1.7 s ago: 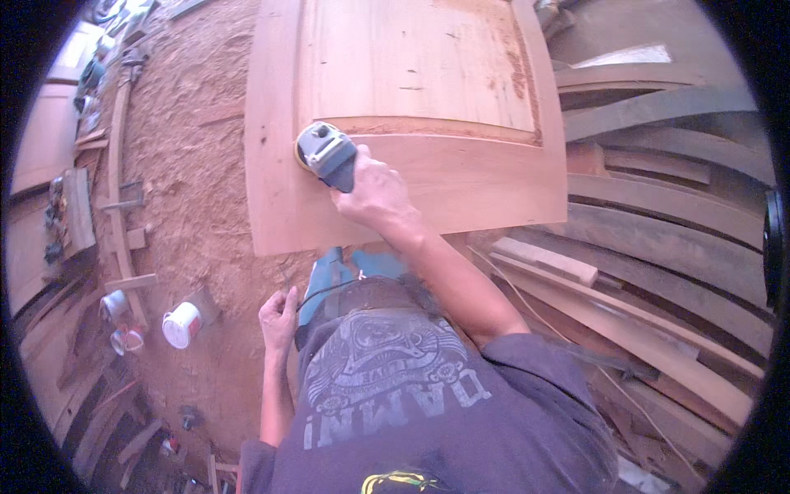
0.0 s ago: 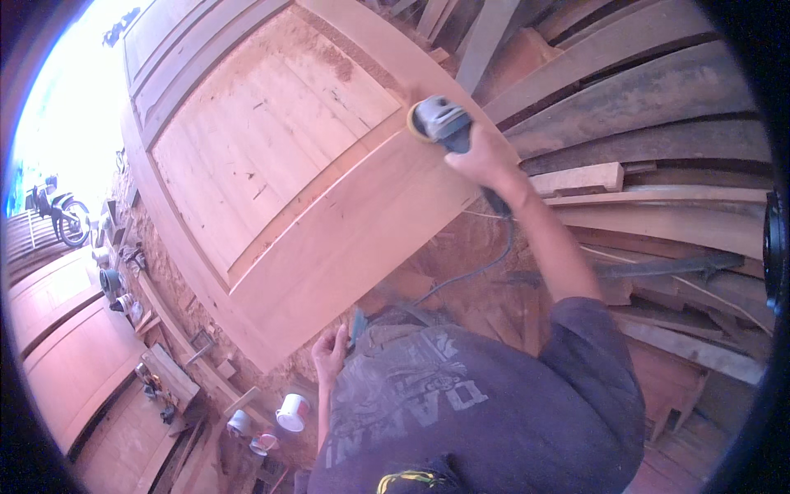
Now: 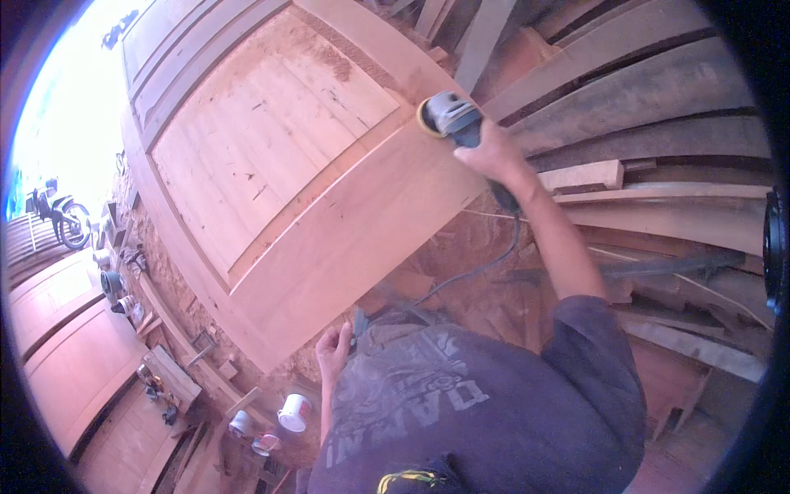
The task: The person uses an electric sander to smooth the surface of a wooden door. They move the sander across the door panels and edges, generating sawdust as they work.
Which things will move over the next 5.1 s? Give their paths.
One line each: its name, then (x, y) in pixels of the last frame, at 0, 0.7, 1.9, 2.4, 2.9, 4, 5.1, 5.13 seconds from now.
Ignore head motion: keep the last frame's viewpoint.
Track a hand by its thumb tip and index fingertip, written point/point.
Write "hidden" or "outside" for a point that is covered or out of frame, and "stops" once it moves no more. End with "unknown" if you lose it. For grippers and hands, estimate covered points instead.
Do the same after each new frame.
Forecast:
gray electric sander with yellow disc: (463, 128) (501, 133) (399, 216) (261, 288) (289, 265) (351, 216) (457, 143) (461, 141)
black power cord: (467, 275) (476, 275) (382, 343) (353, 356) (360, 347) (372, 340) (441, 298) (441, 297)
left hand: (344, 324)/(350, 336) (347, 317)/(352, 328) (352, 357)/(357, 363) (330, 375)/(339, 382) (326, 363)/(334, 373) (336, 353)/(344, 361) (361, 330)/(365, 344) (362, 329)/(366, 343)
right hand: (459, 152)/(472, 137) (489, 155)/(501, 141) (392, 240)/(401, 221) (266, 310)/(271, 274) (294, 290)/(303, 253) (353, 243)/(364, 206) (448, 167)/(459, 142) (452, 166)/(463, 141)

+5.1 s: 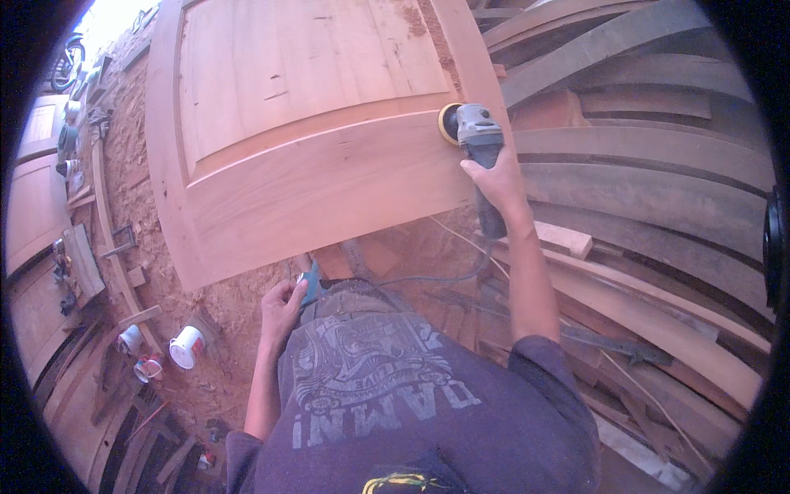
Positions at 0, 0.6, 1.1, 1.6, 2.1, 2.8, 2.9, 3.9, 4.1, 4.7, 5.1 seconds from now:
gray electric sander with yellow disc: (483, 146) (494, 159) (215, 217) (289, 191) (354, 172) (476, 162) (489, 161) (225, 229) (270, 215) (380, 191) (445, 182)
black power cord: (395, 280) (368, 288) (296, 310) (306, 312) (333, 300) (397, 288) (404, 287) (297, 318) (306, 321) (338, 307) (373, 301)
left hand: (304, 282)/(301, 298) (303, 302)/(302, 312) (260, 331)/(265, 341) (256, 320)/(260, 331) (276, 308)/(277, 318) (306, 296)/(305, 309) (310, 295)/(308, 308) (263, 334)/(268, 344) (265, 326)/(269, 336) (281, 311)/(281, 322) (299, 305)/(296, 317)
right hand: (465, 162)/(482, 147) (468, 167)/(477, 163) (221, 240)/(239, 204) (284, 219)/(308, 183) (345, 200)/(373, 166) (460, 178)/(475, 166) (473, 174)/(486, 167) (233, 255)/(247, 219) (271, 244)/(291, 210) (373, 219)/(399, 185) (432, 206)/(455, 183)

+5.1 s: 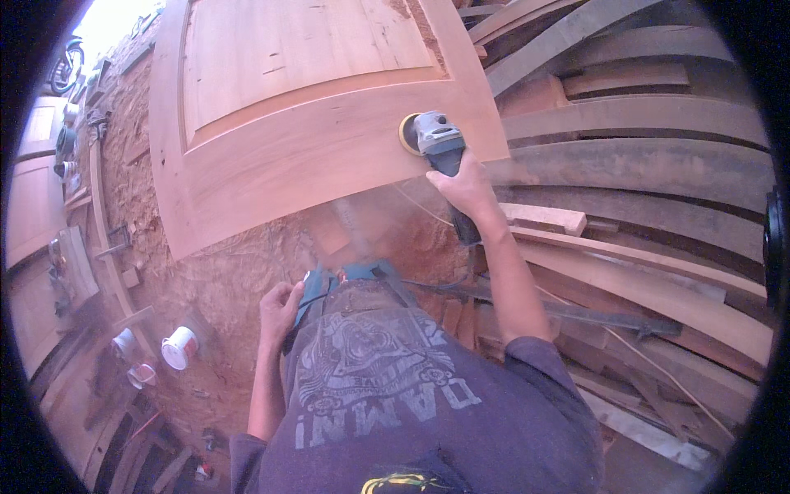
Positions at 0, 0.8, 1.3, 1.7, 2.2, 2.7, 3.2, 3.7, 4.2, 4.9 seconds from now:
gray electric sander with yellow disc: (443, 151) (504, 170) (234, 213) (277, 201) (342, 185) (435, 171) (509, 166) (368, 189) (247, 227) (374, 196)
black power cord: (377, 279) (402, 288) (298, 307) (304, 308) (315, 304) (346, 293) (417, 285) (319, 303) (305, 310) (306, 313)
left hand: (300, 285)/(297, 299) (318, 295)/(315, 304) (267, 320)/(271, 332) (267, 314)/(271, 326) (286, 301)/(286, 314) (310, 289)/(308, 304) (335, 285)/(331, 298) (291, 302)/(290, 313) (267, 324)/(272, 334) (273, 301)/(274, 314)
right hand: (432, 173)/(453, 153) (482, 173)/(488, 171) (239, 241)/(256, 202) (276, 230)/(296, 192) (341, 215)/(364, 180) (427, 195)/(450, 167) (494, 179)/(507, 169) (357, 212)/(376, 184) (254, 251)/(271, 220) (370, 221)/(398, 192)

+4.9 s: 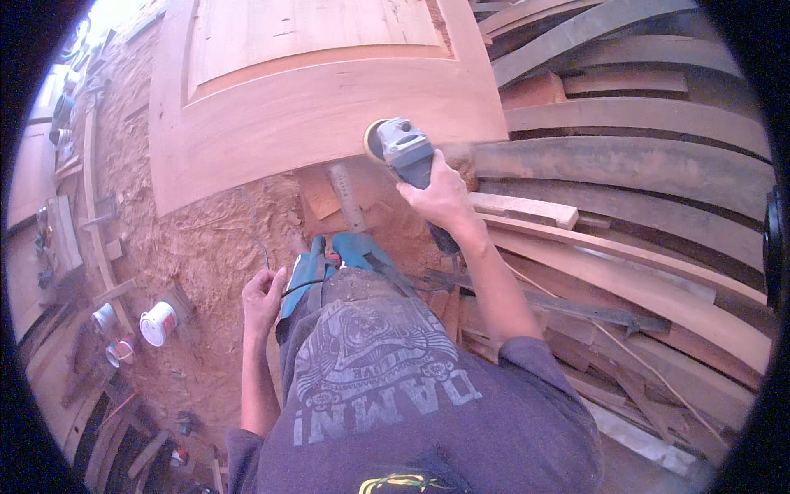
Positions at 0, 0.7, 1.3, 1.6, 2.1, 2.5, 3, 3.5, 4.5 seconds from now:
gray electric sander with yellow disc: (410, 158) (425, 119) (155, 225) (150, 189) (148, 104) (249, 97) (498, 172) (550, 223) (492, 7)
black power cord: (321, 282) (290, 298) (238, 289) (221, 280) (206, 251) (229, 307) (262, 206) (286, 163) (268, 160)
left hand: (286, 268)/(285, 283) (239, 301)/(244, 311) (203, 343)/(213, 353) (190, 329)/(201, 335) (200, 327)/(195, 329) (132, 346)/(140, 349) (120, 30)/(122, 20) (288, 134)/(274, 128) (297, 169)/(279, 164)
right hand: (406, 182)/(433, 158) (402, 135)/(414, 116) (169, 237)/(163, 208) (161, 202)/(158, 175) (148, 126)/(157, 106) (231, 104)/(247, 103) (482, 185)/(483, 176) (532, 234)/(541, 222) (488, 17)/(484, 22)

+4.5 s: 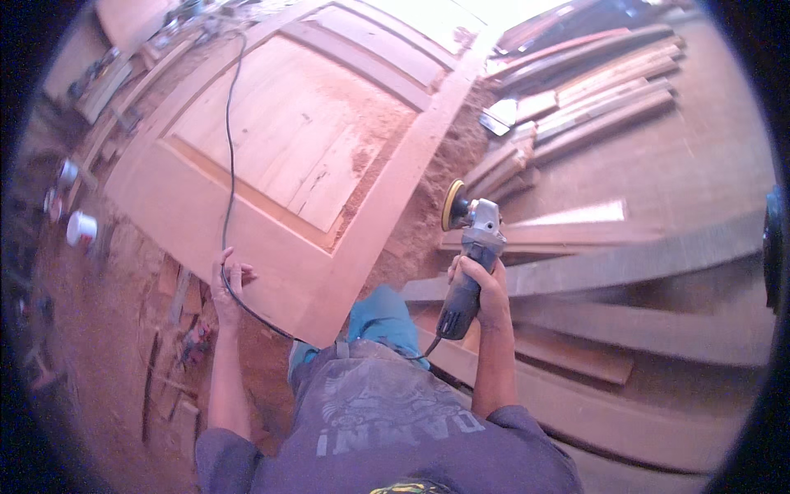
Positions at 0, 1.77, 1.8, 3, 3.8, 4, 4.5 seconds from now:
gray electric sander with yellow disc: (479, 247) (423, 250) (423, 251) (406, 257) (347, 320) (367, 302) (407, 236)
black power cord: (226, 241) (284, 382) (282, 382) (285, 368) (261, 396) (260, 390) (287, 347)
left hand: (238, 266)/(232, 250) (299, 395)/(303, 383) (298, 395)/(303, 384) (300, 378)/(303, 368) (276, 404)/(278, 391) (275, 398)/(278, 386) (302, 356)/(304, 346)
right hand: (465, 257)/(462, 258) (414, 277)/(422, 254) (415, 279)/(422, 255) (408, 279)/(413, 252) (365, 337)/(362, 311) (377, 322)/(382, 294) (409, 260)/(416, 232)

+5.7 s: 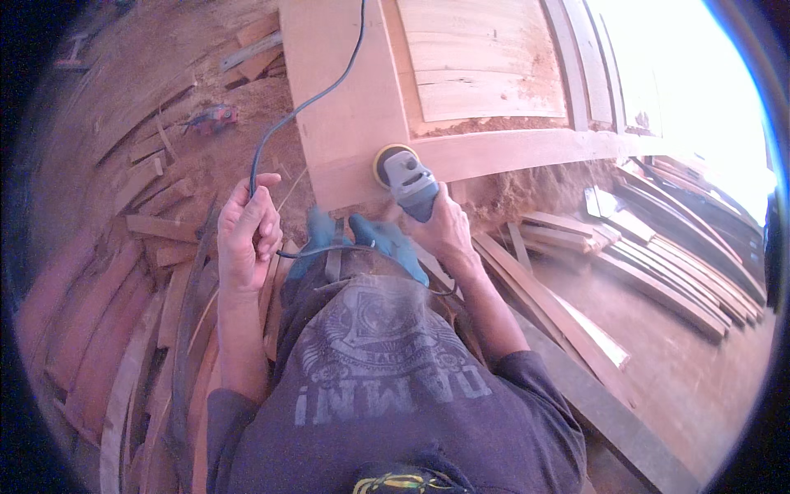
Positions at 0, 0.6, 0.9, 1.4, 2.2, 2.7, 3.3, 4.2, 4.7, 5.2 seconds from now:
gray electric sander with yellow disc: (415, 189) (508, 172) (550, 168) (481, 184) (425, 210) (484, 204) (537, 191) (448, 195) (523, 178) (487, 170)
black power cord: (255, 167) (347, 140) (360, 155) (272, 195) (264, 192) (339, 174) (499, 174) (529, 175) (563, 179) (539, 166)
left hand: (259, 189)/(273, 178) (351, 165)/(357, 160) (367, 181)/(372, 171) (282, 226)/(291, 202) (267, 219)/(281, 202) (346, 203)/(349, 191) (513, 261)/(501, 216) (532, 301)/(522, 252) (565, 291)/(554, 244) (549, 300)/(534, 247)
right hand: (406, 214)/(431, 192) (493, 184)/(514, 179) (535, 175)/(545, 169) (467, 206)/(480, 190) (421, 236)/(442, 217) (474, 223)/(495, 211) (518, 203)/(528, 188) (441, 219)/(463, 202) (517, 197)/(530, 186) (472, 194)/(485, 177)

